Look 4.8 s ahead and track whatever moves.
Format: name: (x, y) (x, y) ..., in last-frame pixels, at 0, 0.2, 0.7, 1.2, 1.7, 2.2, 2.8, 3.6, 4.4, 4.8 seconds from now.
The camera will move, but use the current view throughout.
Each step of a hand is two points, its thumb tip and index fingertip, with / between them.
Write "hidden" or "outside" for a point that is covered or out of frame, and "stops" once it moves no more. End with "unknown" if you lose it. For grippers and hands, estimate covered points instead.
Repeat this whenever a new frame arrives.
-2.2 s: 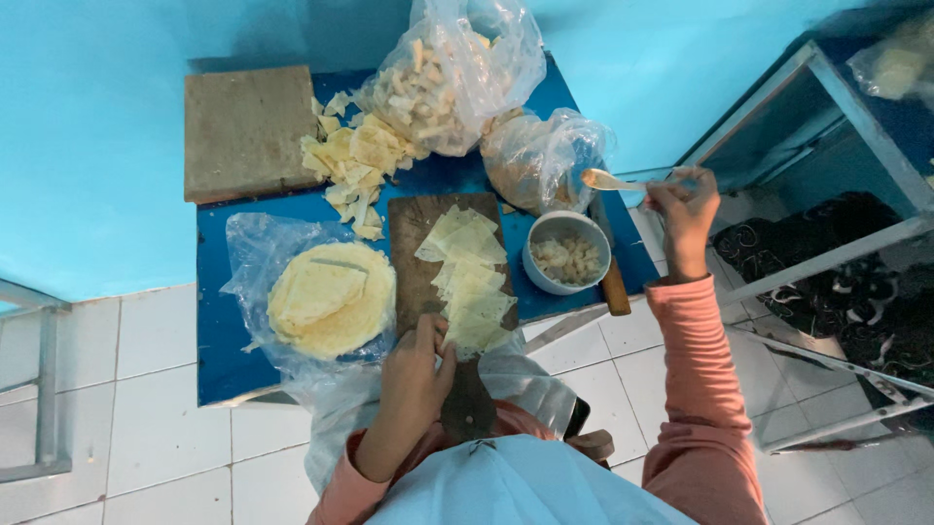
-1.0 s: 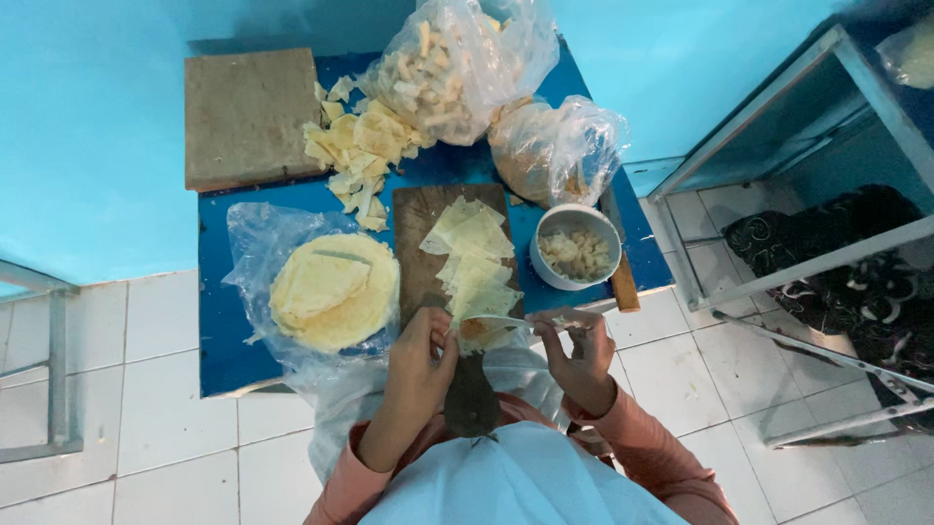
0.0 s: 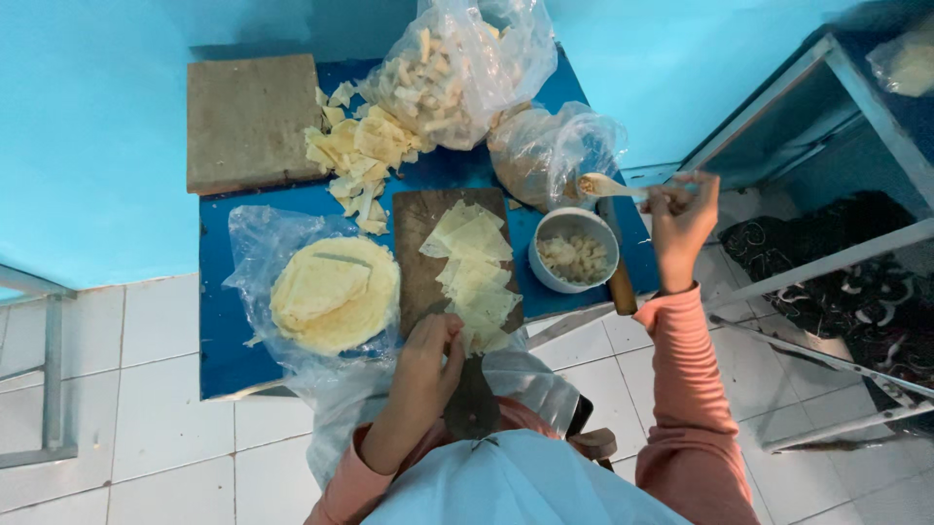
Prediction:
white plastic spoon: (610, 188) (590, 190) stops
thin pale yellow pastry wrapper: (480, 327) (480, 328) (484, 334) (484, 332) (479, 334) (479, 329) (474, 323) (468, 315) (463, 304) (505, 287)
thin pale yellow pastry wrapper: hidden hidden hidden hidden hidden hidden hidden (477, 281) (477, 281) (474, 309)
left hand: (456, 340)/(456, 325) (459, 343)/(457, 330) (466, 348)/(468, 334) (468, 347)/(470, 333) (468, 351)/(468, 337) (464, 358)/(471, 340) (459, 344)/(466, 333) (454, 333)/(460, 321) (456, 318)/(458, 303) (457, 321)/(447, 281)
right hand: (655, 187)/(679, 175) (627, 197)/(635, 158) (505, 343)/(524, 310) (490, 344)/(506, 321) (487, 358)/(490, 330) (488, 340)/(495, 319) (484, 335)/(486, 306) (489, 328)/(476, 298) (483, 322)/(467, 291) (492, 297)/(507, 252)

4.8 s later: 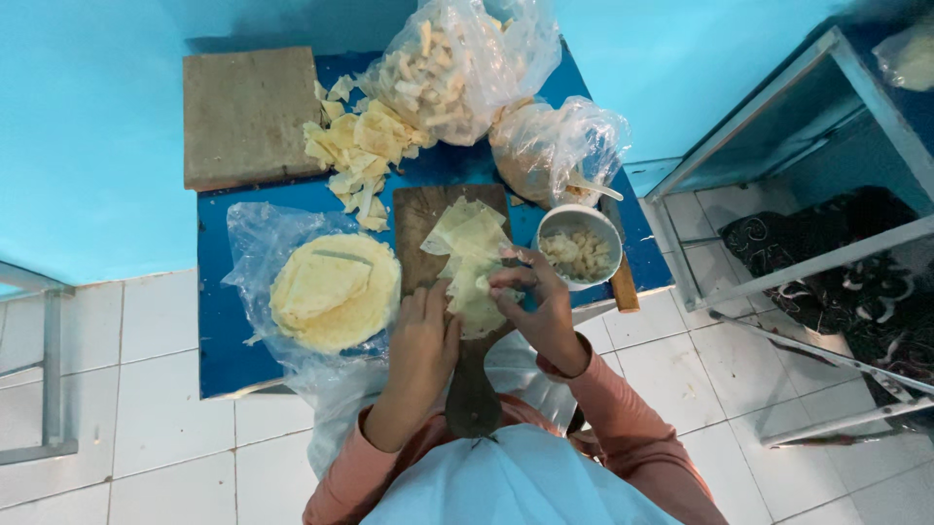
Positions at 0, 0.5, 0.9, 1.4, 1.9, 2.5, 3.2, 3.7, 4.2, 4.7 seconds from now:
white plastic spoon: (594, 187) (594, 187) (594, 187) (590, 183) (584, 172) (580, 181) (607, 222) (495, 311) (491, 315) (502, 301)
thin pale yellow pastry wrapper: (506, 284) (512, 282) outside hidden hidden hidden hidden hidden hidden hidden
thin pale yellow pastry wrapper: (476, 306) (479, 301) (484, 304) (484, 304) (484, 304) (484, 308) (476, 318) (470, 322) stops
left hand: (458, 318)/(448, 279) (476, 321)/(461, 284) (472, 319)/(452, 287) (464, 327)/(441, 319) (469, 334)/(452, 326) (462, 326)/(452, 312) (449, 331)/(443, 313) (445, 327)/(437, 312) (444, 324)/(437, 312) (434, 325)/(439, 313)
right hand: (494, 295)/(509, 250) (502, 310)/(501, 253) (579, 98)/(602, 11) (598, 191)/(612, 170) (595, 161)/(613, 136) (601, 172)/(607, 147) (661, 221)/(674, 193) (536, 309)/(549, 283) (536, 321)/(556, 301) (553, 310)/(576, 291)

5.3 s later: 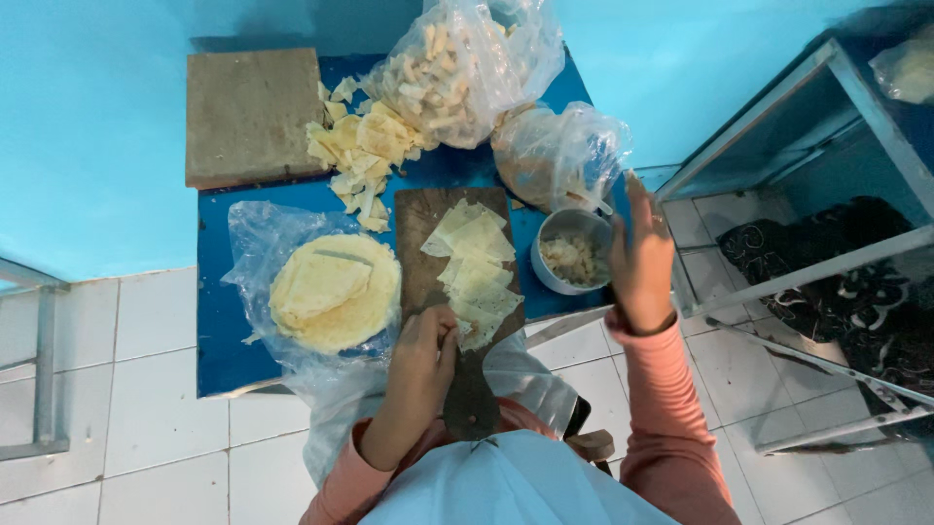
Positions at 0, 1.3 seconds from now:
right hand: (619, 219)/(629, 184) (480, 354)/(477, 317)

